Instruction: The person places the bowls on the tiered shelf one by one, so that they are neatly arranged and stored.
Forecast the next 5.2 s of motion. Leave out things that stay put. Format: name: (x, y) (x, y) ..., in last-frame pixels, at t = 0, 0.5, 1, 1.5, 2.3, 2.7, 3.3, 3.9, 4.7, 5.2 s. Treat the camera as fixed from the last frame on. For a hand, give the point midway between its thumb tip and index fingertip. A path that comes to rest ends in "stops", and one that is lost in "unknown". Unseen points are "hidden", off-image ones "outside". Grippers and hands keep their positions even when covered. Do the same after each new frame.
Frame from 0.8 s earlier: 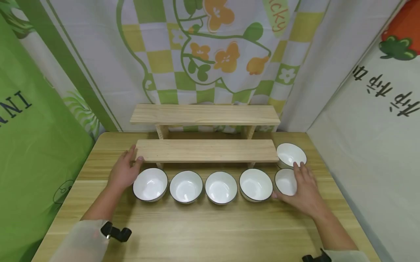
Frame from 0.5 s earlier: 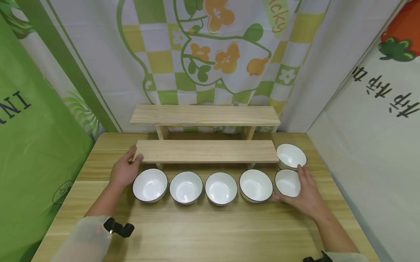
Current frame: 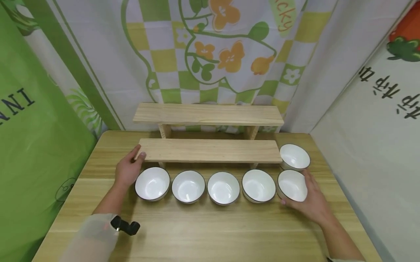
white bowl with dark rim: (293, 186) (294, 187) (295, 186) (296, 185) (293, 175) (287, 171) (277, 165) (267, 161) (256, 155) (246, 149)
right hand: (295, 183) (298, 185) (299, 184) (300, 183) (299, 173) (292, 169) (282, 163) (272, 159) (261, 153) (250, 147)

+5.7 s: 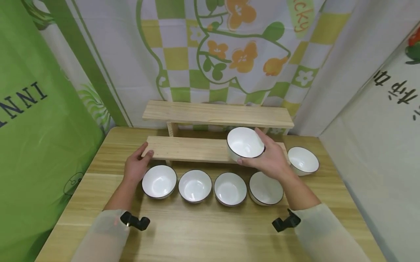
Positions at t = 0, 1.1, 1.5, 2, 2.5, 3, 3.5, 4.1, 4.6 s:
white bowl with dark rim: (245, 145) (229, 130) (222, 125) (212, 119) (206, 115) (202, 114) (197, 111) (193, 107) (188, 105)
right hand: (250, 143) (234, 129) (227, 124) (217, 118) (212, 114) (208, 113) (204, 110) (199, 107) (199, 105)

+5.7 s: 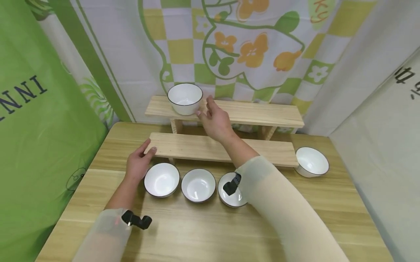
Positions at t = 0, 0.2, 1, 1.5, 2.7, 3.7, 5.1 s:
right hand: (207, 104) (211, 106) (228, 113) (239, 119) (256, 137) (270, 154) (278, 179)

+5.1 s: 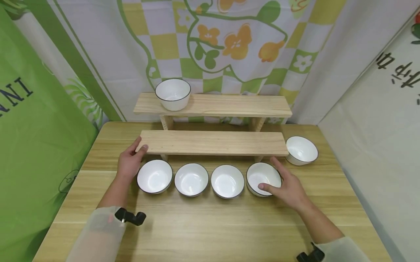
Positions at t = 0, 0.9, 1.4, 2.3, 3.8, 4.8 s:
white bowl with dark rim: (264, 180) (264, 179) (263, 179) (269, 171) (254, 149) (245, 123)
right hand: (268, 170) (270, 179) (269, 180) (275, 170) (262, 148) (252, 123)

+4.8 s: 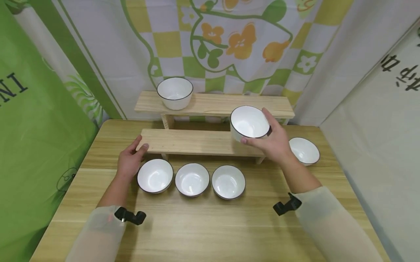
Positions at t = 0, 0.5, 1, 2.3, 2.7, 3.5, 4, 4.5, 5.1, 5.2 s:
white bowl with dark rim: (249, 124) (244, 116) (236, 108) (223, 96) (220, 95) stops
right hand: (255, 123) (250, 114) (241, 106) (229, 94) (227, 94) (228, 94) (238, 97) (245, 102) (253, 110) (255, 112)

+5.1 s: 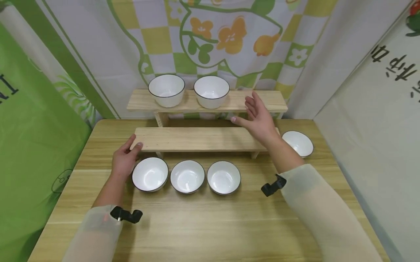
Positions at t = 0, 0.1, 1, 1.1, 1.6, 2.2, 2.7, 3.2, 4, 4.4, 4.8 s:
right hand: (245, 105) (248, 107) (258, 119) (259, 121) (267, 128) (276, 133) (282, 137) (291, 140) (300, 143) (301, 144) unknown

